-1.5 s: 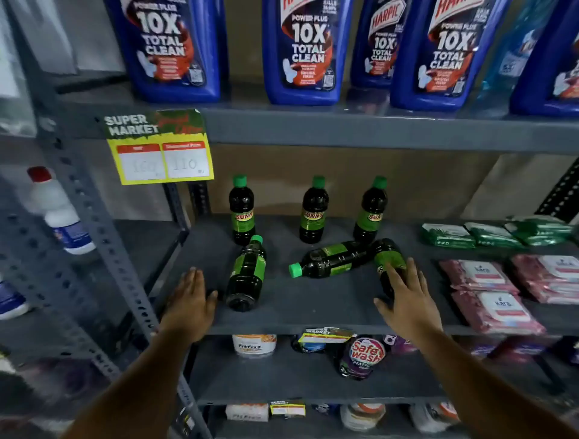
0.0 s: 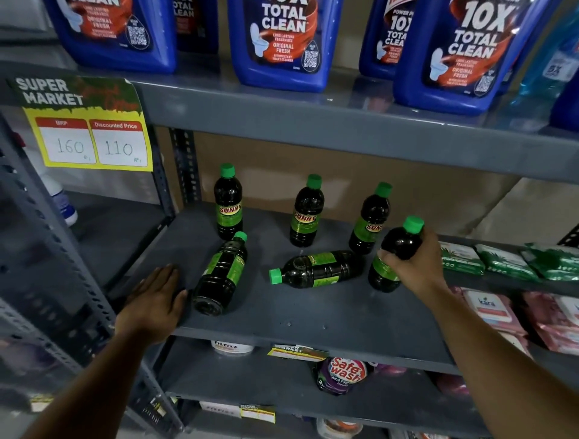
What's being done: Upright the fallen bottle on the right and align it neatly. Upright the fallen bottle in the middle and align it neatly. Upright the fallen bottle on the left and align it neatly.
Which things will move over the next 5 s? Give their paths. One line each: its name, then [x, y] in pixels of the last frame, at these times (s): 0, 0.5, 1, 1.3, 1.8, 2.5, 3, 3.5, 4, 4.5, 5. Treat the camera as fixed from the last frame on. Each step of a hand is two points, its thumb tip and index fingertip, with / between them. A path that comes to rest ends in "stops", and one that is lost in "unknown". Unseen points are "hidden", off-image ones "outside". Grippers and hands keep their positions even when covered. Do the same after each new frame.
dark Sunny bottle with green cap: [396, 254] [392, 256] [385, 270] stops
dark Sunny bottle with green cap: [318, 270] [318, 270] [318, 270] [318, 270] [312, 268] [301, 250] stops
dark Sunny bottle with green cap: [222, 274] [222, 274] [222, 274] [222, 274] [222, 274] [222, 274] [222, 274] [222, 274] [221, 274] [224, 250] [224, 249]
right hand: [380, 254]/[405, 234] [373, 261]/[408, 236] [367, 283]/[395, 259] [351, 289]/[391, 260] [318, 278]/[300, 246] [279, 265]/[315, 235] [282, 268]/[321, 242] [282, 273]/[320, 246] [200, 271]/[224, 273] [208, 276]/[233, 244] [212, 284]/[228, 247]

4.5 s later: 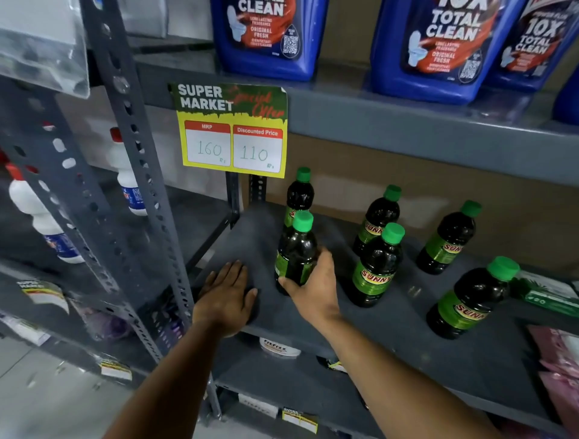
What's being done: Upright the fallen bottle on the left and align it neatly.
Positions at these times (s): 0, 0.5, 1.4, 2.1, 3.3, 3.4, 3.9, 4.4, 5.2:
dark Sunny bottle with green cap: [470, 299] [470, 299] [470, 299] [470, 299] [470, 299] [470, 299] [470, 299] [471, 304] [474, 331]
dark Sunny bottle with green cap: [376, 266] [376, 266] [376, 266] [376, 266] [374, 271] [371, 282] [369, 300] stops
dark Sunny bottle with green cap: [296, 253] [295, 253] [288, 251] [286, 256] [273, 281] stops
right hand: [279, 278]/[306, 249] [282, 286]/[299, 251] [267, 283]/[295, 254] [275, 291]/[293, 267] [345, 301]/[373, 284] [341, 315]/[370, 293] [410, 331]/[471, 331] [428, 326]/[461, 315] [427, 355]/[460, 342]

